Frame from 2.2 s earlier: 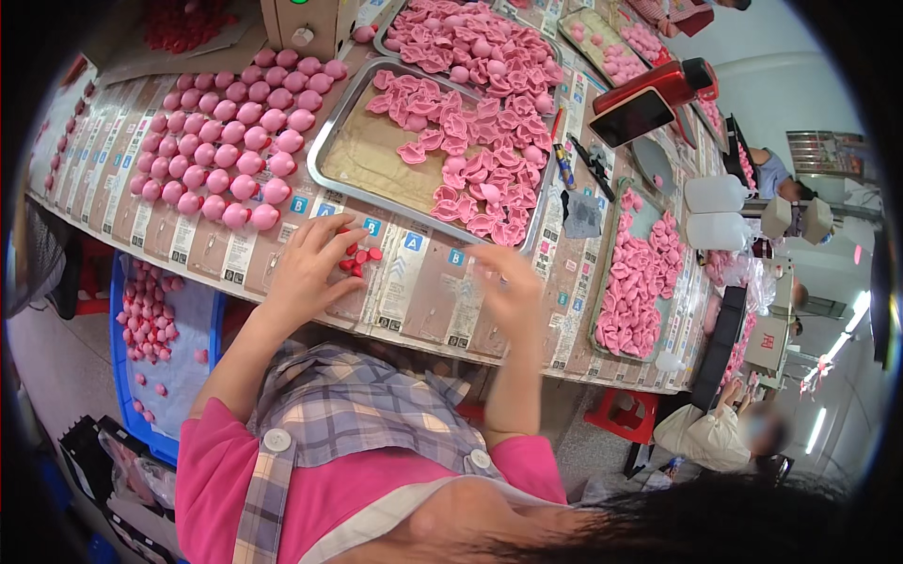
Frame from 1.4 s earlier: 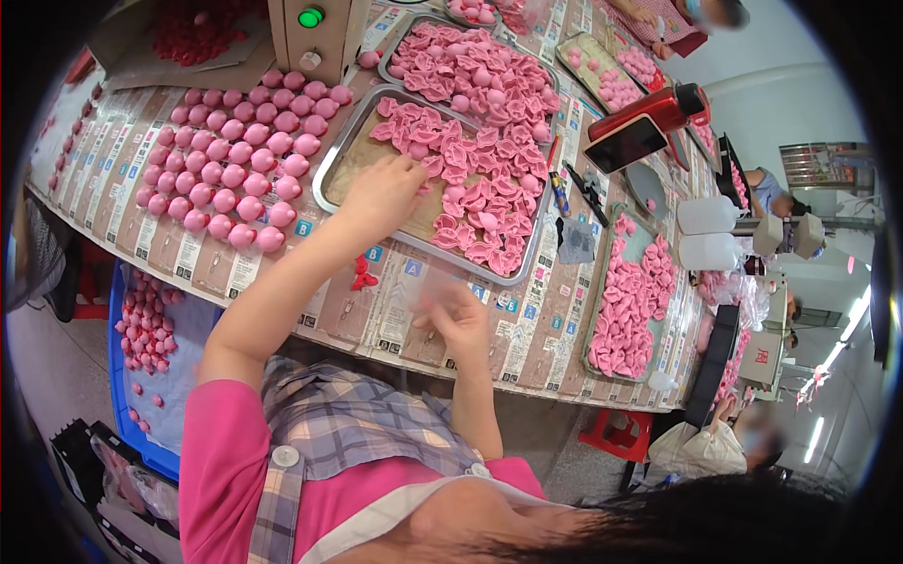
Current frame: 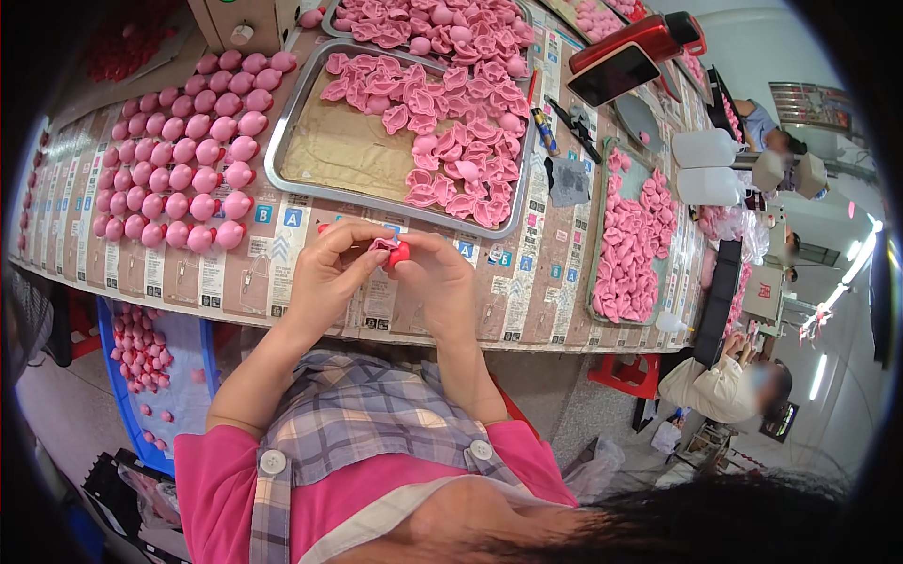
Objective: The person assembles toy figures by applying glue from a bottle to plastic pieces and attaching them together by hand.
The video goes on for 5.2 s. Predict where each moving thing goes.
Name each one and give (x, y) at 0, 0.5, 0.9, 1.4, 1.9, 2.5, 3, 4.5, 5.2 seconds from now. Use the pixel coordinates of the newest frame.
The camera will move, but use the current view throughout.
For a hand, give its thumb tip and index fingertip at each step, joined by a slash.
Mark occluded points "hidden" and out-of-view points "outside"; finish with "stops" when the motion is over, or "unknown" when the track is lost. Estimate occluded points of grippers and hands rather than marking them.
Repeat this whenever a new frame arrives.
pink plastic half shell: (382, 247) (394, 260) (406, 249) (341, 209) (367, 227) (391, 242) (399, 254) (403, 259) (394, 252)
small red plastic piece: (399, 255) (411, 256) (424, 247) (345, 226) (364, 245) (384, 258) (390, 265) stops
white glue bottle with yellow nozzle: (670, 323) (670, 323) (670, 323) (670, 323) (677, 332) (565, 256) (483, 294) (477, 280) (494, 286)
left hand: (381, 252)/(389, 232) (394, 271)/(400, 244) (402, 277)/(407, 232) (340, 229)/(342, 187) (367, 246)/(366, 205) (388, 264)/(391, 218) (393, 273)/(403, 232) (399, 280)/(406, 239) (398, 282)/(395, 234)
right hand: (401, 262)/(404, 235) (407, 262)/(409, 238) (414, 254)/(420, 233) (667, 327)/(668, 333) (675, 325)/(677, 332) (574, 278)/(578, 237) (473, 326)/(519, 267) (452, 296)/(507, 252) (468, 302)/(519, 261)

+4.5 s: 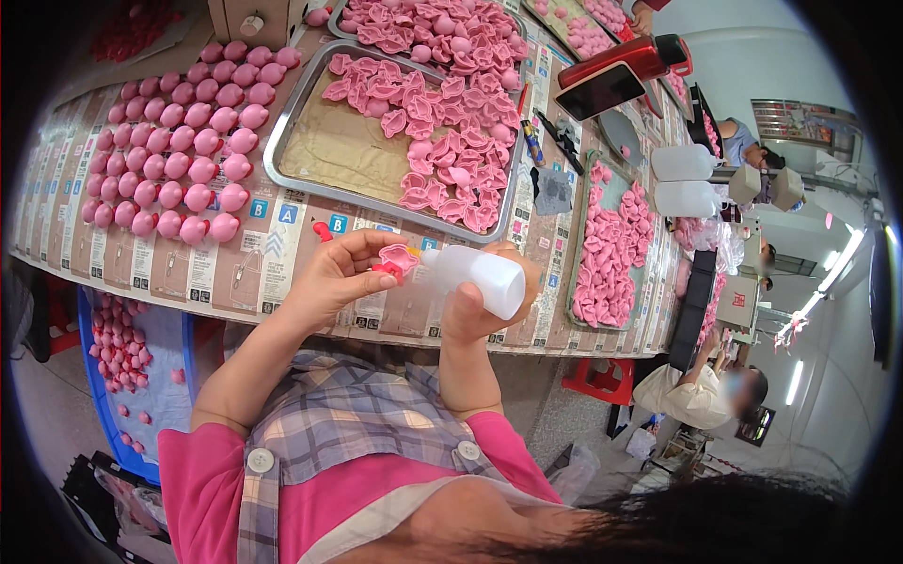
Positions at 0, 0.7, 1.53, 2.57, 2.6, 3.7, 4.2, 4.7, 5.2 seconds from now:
pink plastic half shell: (398, 258) (390, 251) (381, 249) (334, 227) (336, 225) (389, 260) (393, 267) (396, 272) (390, 284)
small red plastic piece: (389, 271) (386, 269) (380, 265) (334, 245) (334, 244) (376, 270) stops
white glue bottle with yellow nozzle: (477, 278) (493, 284) (548, 264) (555, 235) stops
pink plastic domed shell: hidden hidden hidden (586, 225) (591, 228) (439, 260) (406, 272) (403, 270) (393, 277)
left hand: (393, 279)/(400, 240) (392, 281)/(390, 234) (385, 278)/(381, 231) (341, 257)/(341, 209) (339, 254)/(338, 208) (379, 275)/(386, 236) (391, 290)/(400, 250) (396, 287)/(405, 249) (383, 293)/(395, 228)
right hand: (451, 293)/(501, 254) (465, 300)/(512, 263) (548, 262)/(557, 259) (579, 218)/(590, 210) (582, 226)/(592, 219) (441, 273)/(453, 251) (410, 291)/(420, 257) (408, 286)/(419, 259) (381, 305)/(399, 253)

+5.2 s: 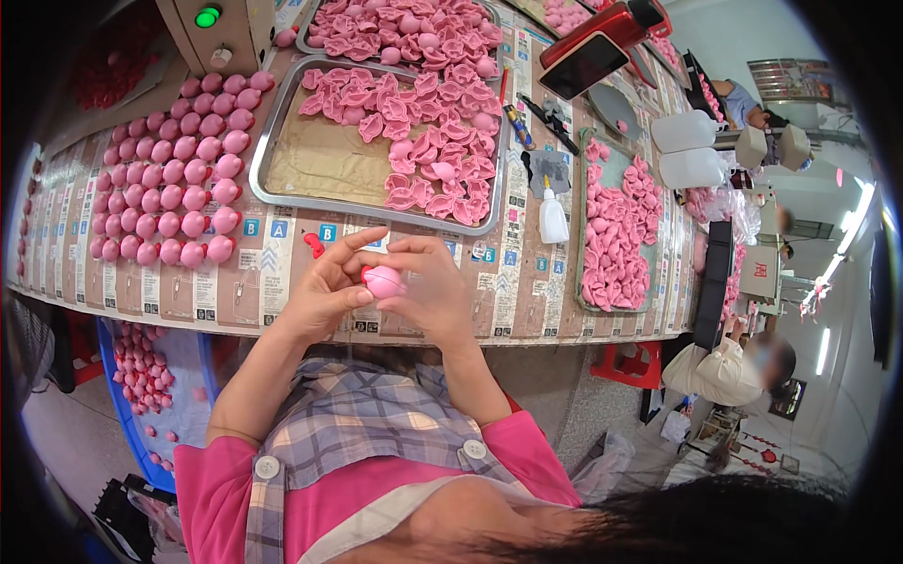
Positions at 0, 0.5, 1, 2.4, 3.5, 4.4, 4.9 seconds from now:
left hand: (373, 296)/(383, 231) (351, 272)/(392, 233) (356, 283)/(395, 237) (361, 281)/(400, 251) (388, 295)/(377, 224) (382, 292)/(379, 230) (383, 293)/(381, 234)
right hand: (375, 308)/(387, 255) (360, 303)/(378, 259) (367, 309)/(377, 269) (372, 311)/(375, 272) (380, 302)/(384, 269) (381, 303)/(380, 278) (383, 303)/(382, 281)

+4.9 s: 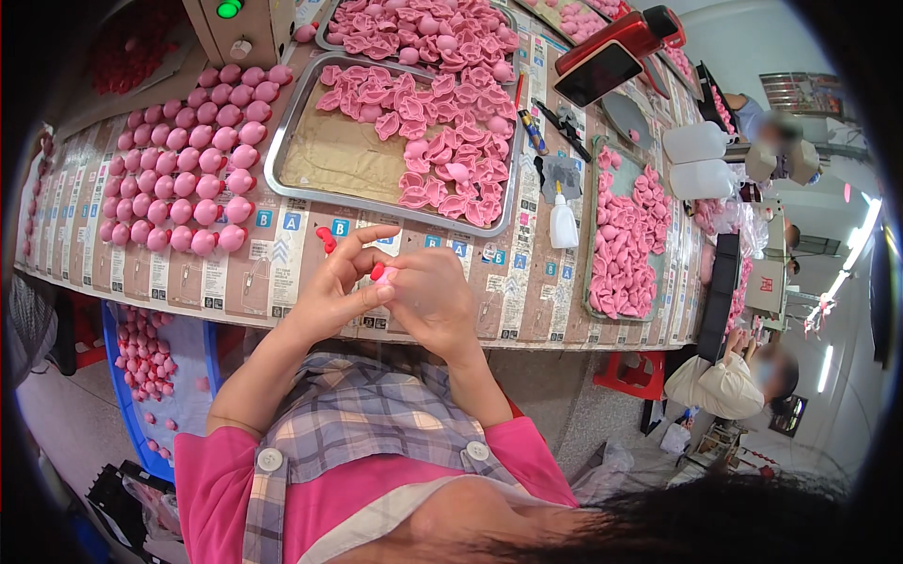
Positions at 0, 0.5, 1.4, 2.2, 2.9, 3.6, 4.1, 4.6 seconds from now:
small red plastic piece: (377, 272) (376, 269) (375, 274) (376, 274) (377, 273) (377, 270) (406, 264) (409, 270)
left hand: (393, 288)/(393, 231) (394, 286)/(394, 229) (393, 290)/(393, 232) (394, 291)/(393, 234) (394, 290)/(394, 233) (395, 291)/(390, 229) (399, 298)/(393, 256) (392, 298)/(400, 258)

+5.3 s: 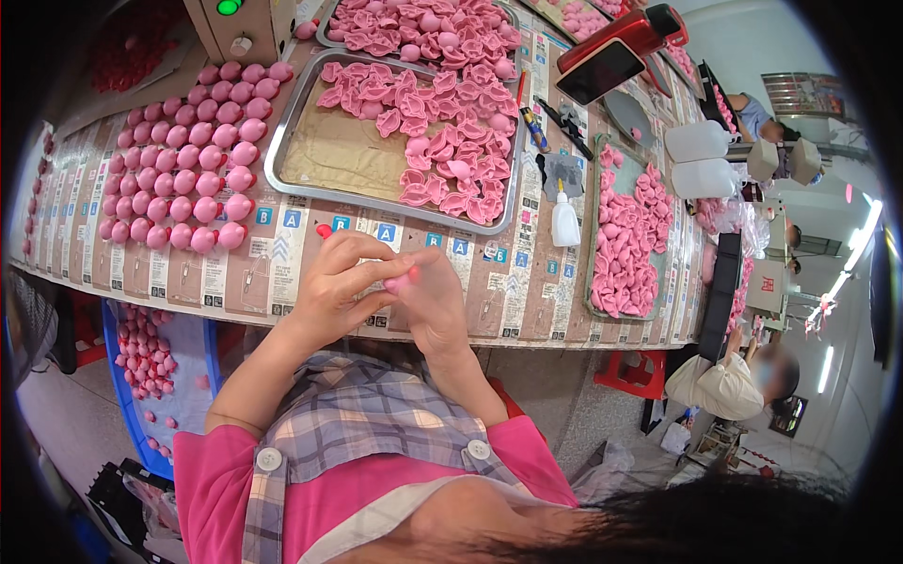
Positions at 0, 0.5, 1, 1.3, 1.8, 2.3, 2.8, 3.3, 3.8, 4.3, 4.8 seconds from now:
pink plastic half shell: (398, 283) (397, 275) (398, 269) (405, 267) (276, 212) (235, 136) (209, 74) stops
pink plastic domed shell: (398, 282) (397, 274) (398, 269) (405, 267) (276, 212) (235, 136) (209, 74) stops
small red plastic piece: hidden hidden hidden hidden (343, 257) (343, 257) (343, 257) (395, 267) (401, 265) (410, 244) (413, 251)
pink plastic half shell: hidden hidden hidden hidden hidden hidden hidden (419, 144) (370, 170) (393, 234) (397, 249)
left hand: (394, 296)/(402, 265) (391, 275)/(406, 259) (376, 253)/(404, 257) (361, 251)/(387, 243) (263, 233)/(254, 209) (126, 118)/(127, 106) (150, 94)/(159, 70) (409, 178)/(407, 163) (369, 169)/(378, 164) (396, 243)/(399, 224) (394, 257)/(397, 239)
right hand: (405, 286)/(407, 261) (385, 293)/(408, 264) (389, 295)/(411, 267) (390, 286)/(415, 260) (388, 259)/(387, 226) (409, 254)/(406, 236) (368, 254)/(372, 236) (408, 270)/(411, 255) (398, 270)/(408, 258) (415, 248)/(423, 230) (416, 257)/(412, 239)

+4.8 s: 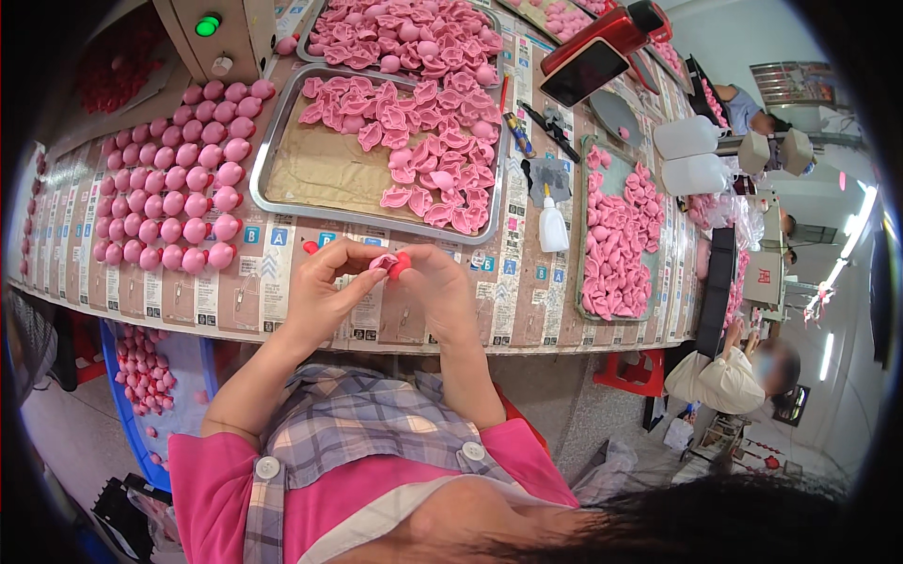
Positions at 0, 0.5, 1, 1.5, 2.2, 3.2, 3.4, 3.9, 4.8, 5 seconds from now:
white glue bottle with yellow nozzle: (552, 227) (552, 227) (552, 227) (552, 227) (552, 227) (525, 262) (475, 292) (450, 292) (463, 284) (460, 283)
small red plastic piece: (399, 265) (410, 256) (389, 270) (400, 266) (370, 270) (381, 278) stops
left hand: (381, 272)/(383, 253) (391, 271)/(394, 254) (369, 247)/(386, 260) (381, 273)/(390, 254) (371, 274)/(376, 236) (385, 289)/(394, 244) (385, 292)/(396, 245) unknown
right hand: (403, 270)/(399, 252) (408, 263)/(411, 241) (382, 287)/(390, 249) (391, 281)/(401, 260) (392, 287)/(399, 255) (530, 274)/(552, 247) (468, 313)/(507, 265) (413, 307)/(467, 267) (432, 296)/(488, 258) (423, 293)/(483, 257)

